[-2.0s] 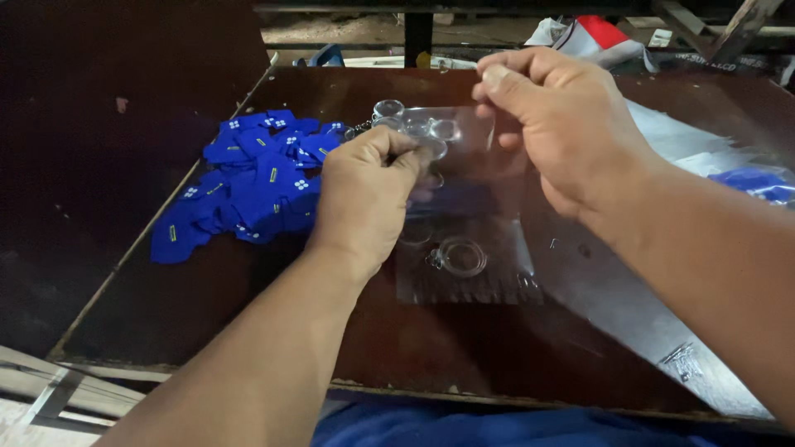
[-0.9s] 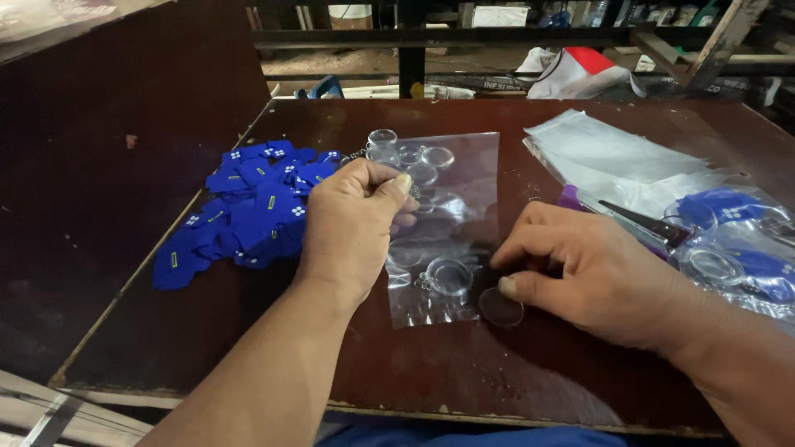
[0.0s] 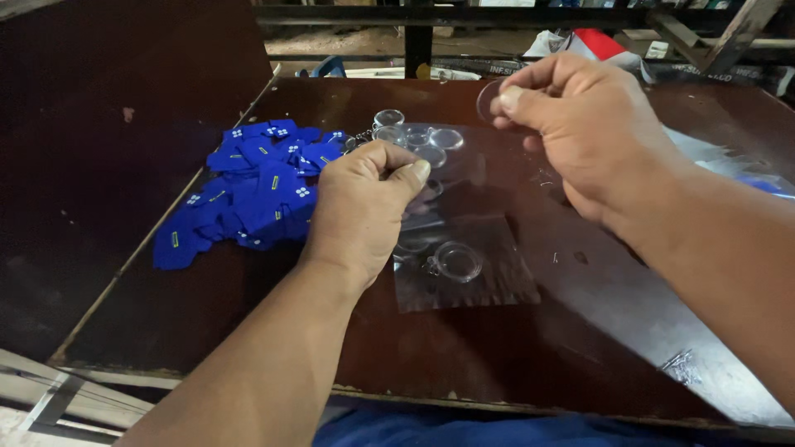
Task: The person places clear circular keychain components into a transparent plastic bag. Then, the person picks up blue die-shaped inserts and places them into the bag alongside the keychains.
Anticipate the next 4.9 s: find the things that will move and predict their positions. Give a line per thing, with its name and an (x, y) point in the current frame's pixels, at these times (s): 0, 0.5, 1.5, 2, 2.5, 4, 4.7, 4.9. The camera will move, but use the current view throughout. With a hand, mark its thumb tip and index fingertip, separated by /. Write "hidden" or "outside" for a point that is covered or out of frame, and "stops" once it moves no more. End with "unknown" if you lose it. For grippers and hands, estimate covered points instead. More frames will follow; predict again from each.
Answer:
clear plastic disc: (496, 102) (474, 129) (464, 196) (455, 202) (476, 205) (484, 132) (522, 295) (523, 294)
right hand: (504, 96)/(510, 94) (480, 112)/(478, 120) (502, 182)/(474, 157) (492, 201)/(452, 196) (485, 206)/(464, 187) (483, 115)/(483, 115) (515, 241)/(502, 229) (522, 275)/(503, 255)

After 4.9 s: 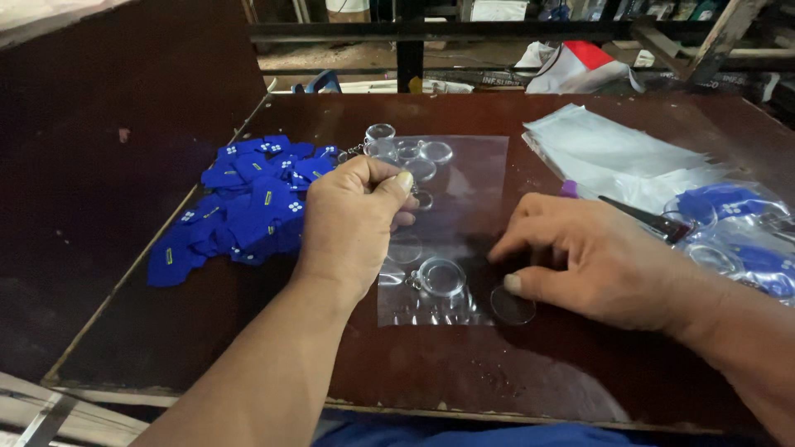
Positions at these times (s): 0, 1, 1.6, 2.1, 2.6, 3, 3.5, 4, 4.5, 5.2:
clear plastic disc: (513, 303) (501, 275) (512, 144) (477, 121) (475, 124) (473, 126) (467, 141) (464, 140) (490, 259) (490, 259)
left hand: (408, 178)/(410, 189) (405, 159)/(405, 203) (407, 165)/(412, 192) (413, 169)/(411, 202) (410, 168)/(409, 201) (407, 170)/(414, 191) (409, 171)/(411, 192) (408, 169)/(418, 185) (407, 170)/(413, 195) (390, 153)/(400, 169)
right hand: (512, 284)/(493, 265) (504, 285)/(486, 260) (516, 138)/(506, 138) (486, 103)/(473, 113) (484, 109)/(468, 117) (484, 108)/(466, 116) (474, 122)/(463, 126) (471, 119)/(460, 122) (522, 102)/(496, 105) (527, 203)/(516, 186)

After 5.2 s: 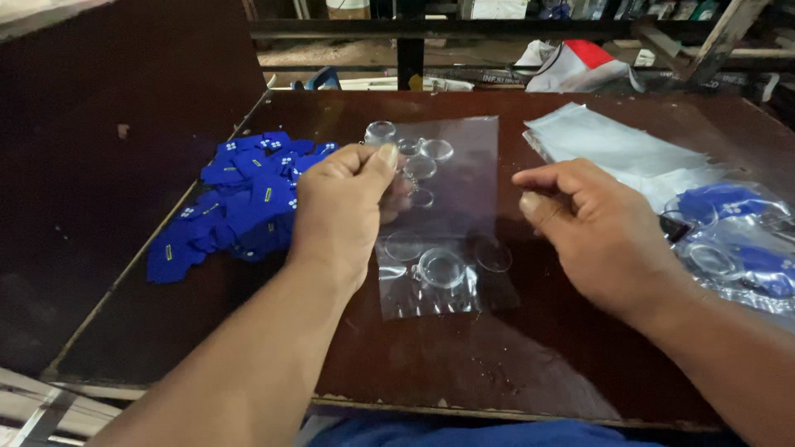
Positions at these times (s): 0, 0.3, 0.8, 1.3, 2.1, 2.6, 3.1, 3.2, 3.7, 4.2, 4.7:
transparent plastic bag holding a keychain: (442, 219) (438, 144) (427, 136) (415, 164) (445, 193) (437, 187) (449, 201) (446, 201) (452, 200) (460, 224) (470, 216)
clear plastic disc: (493, 256) (493, 256) (493, 256) (505, 252) (505, 225) (515, 252) (526, 238) (550, 223) (551, 199) (512, 122) (502, 117)
left hand: (392, 150)/(402, 166) (389, 74)/(403, 98) (385, 91)/(400, 112) (368, 137)/(381, 152) (405, 165)/(410, 189) (374, 158)/(389, 176) (377, 163)/(398, 173) (379, 163)/(397, 173) (388, 168)/(409, 183) (414, 174)/(416, 196) (429, 187)/(428, 206)
right hand: (529, 201)/(518, 183) (530, 202)/(520, 188) (499, 244)/(496, 226) (499, 262)/(490, 245) (504, 244)/(483, 192) (503, 252)/(513, 269) (507, 238)/(508, 263) (528, 225)/(535, 255) (541, 210)/(518, 189) (517, 125)/(513, 120) (502, 118)/(494, 121)

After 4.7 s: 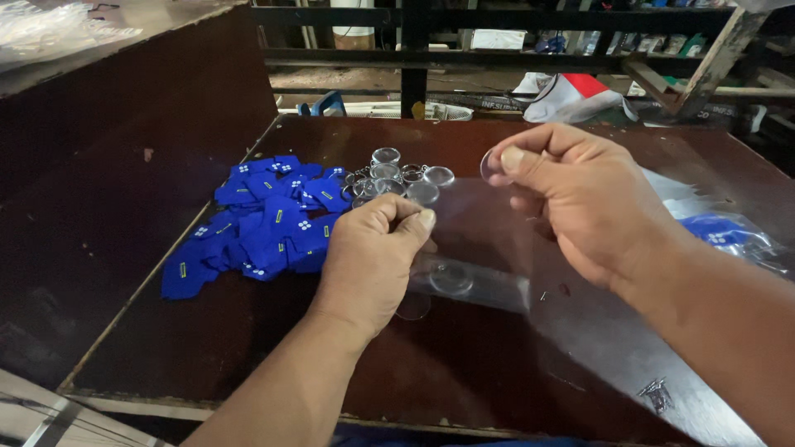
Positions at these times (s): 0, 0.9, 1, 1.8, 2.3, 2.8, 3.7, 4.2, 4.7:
transparent plastic bag holding a keychain: (470, 243) (468, 241) (467, 239) (463, 234) stops
clear plastic disc: (499, 166) hidden hidden (493, 236) (535, 165) (499, 165) (481, 179) (452, 298) (421, 428)
left hand: (432, 215)/(431, 233) (430, 212)/(429, 230) (426, 210)/(427, 227) (412, 209)/(422, 219) (415, 205)/(418, 220) (421, 205)/(423, 222) stops
right hand: (500, 155)/(492, 158) (512, 144)/(492, 144) (544, 148)/(517, 151) (474, 255)/(489, 233) (544, 143)/(533, 154) (504, 145)/(502, 158) (484, 159)/(484, 175) (486, 158)/(477, 172) (557, 196)/(540, 196)

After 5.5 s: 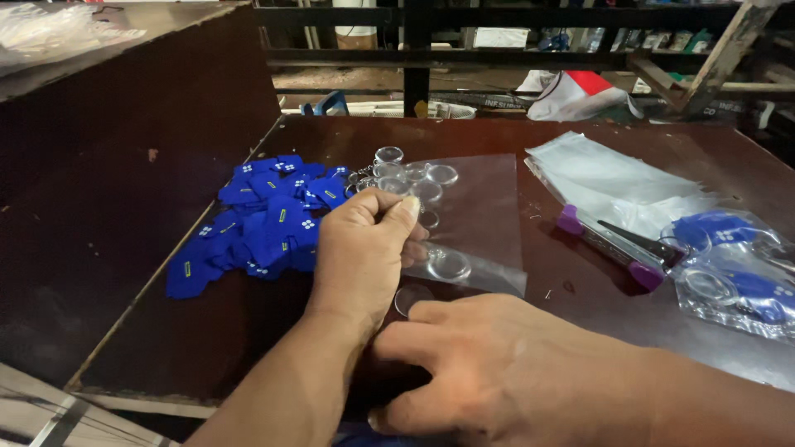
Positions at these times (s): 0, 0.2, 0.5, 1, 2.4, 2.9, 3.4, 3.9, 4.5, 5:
transparent plastic bag holding a keychain: (462, 223) (463, 223) (463, 221) (465, 225) (478, 243) (471, 244) (455, 221) (456, 228) stops
clear plastic disc: (386, 392) (399, 389) (419, 363) (419, 365) hidden hidden hidden hidden hidden hidden
clear plastic disc: (426, 192) (426, 192) (426, 192) (426, 192) (426, 192) (426, 192) (436, 202) (437, 201) (455, 217) (482, 232)
left hand: (414, 201)/(417, 217) (416, 202)/(417, 214) (415, 200)/(419, 214) (417, 202)/(420, 218) (441, 220)/(441, 239) (441, 222)/(436, 246) (401, 200)/(404, 224) (402, 206)/(416, 221) (397, 208)/(410, 222) (401, 206)/(408, 224)
right hand: (400, 427)/(375, 424) (408, 419)/(391, 418) (432, 384)/(413, 390) (430, 385)/(417, 397) (540, 243)/(547, 184) (495, 205)/(472, 192) (448, 237)/(430, 210) (473, 236)/(452, 214) (486, 239)/(455, 225) (489, 252)/(479, 212)

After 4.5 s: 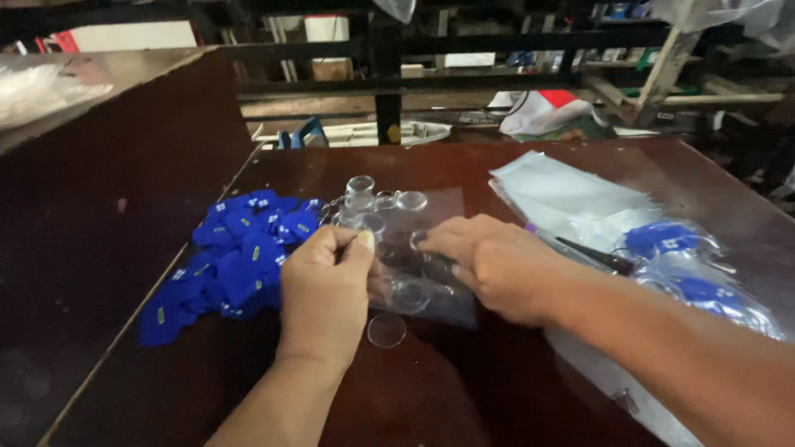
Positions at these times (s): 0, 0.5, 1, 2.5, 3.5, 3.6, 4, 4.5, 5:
transparent plastic bag holding a keychain: (417, 255) (419, 256) (424, 263) (412, 248) (394, 238) (389, 236) stops
clear plastic disc: (386, 330) (386, 330) (386, 330) (386, 330) (386, 330) (386, 330) (386, 330) (396, 333) (365, 345)
clear plastic disc: (425, 241) (452, 253) (449, 282) hidden (428, 268) stops
clear round keychain case: hidden hidden hidden (410, 253) (483, 272) stops
left hand: (365, 240)/(379, 251) (369, 238)/(376, 255) (374, 240)/(387, 250) (356, 237)/(368, 248) (345, 225)/(357, 237) (347, 225)/(354, 235) stops
right hand: (455, 261)/(426, 249) (459, 273)/(448, 234) (459, 274)/(485, 251) (407, 265)/(402, 244) (442, 353)/(419, 332) (428, 358)/(410, 309) (425, 351)/(402, 306) (424, 353)/(415, 324) (424, 350)/(430, 327)

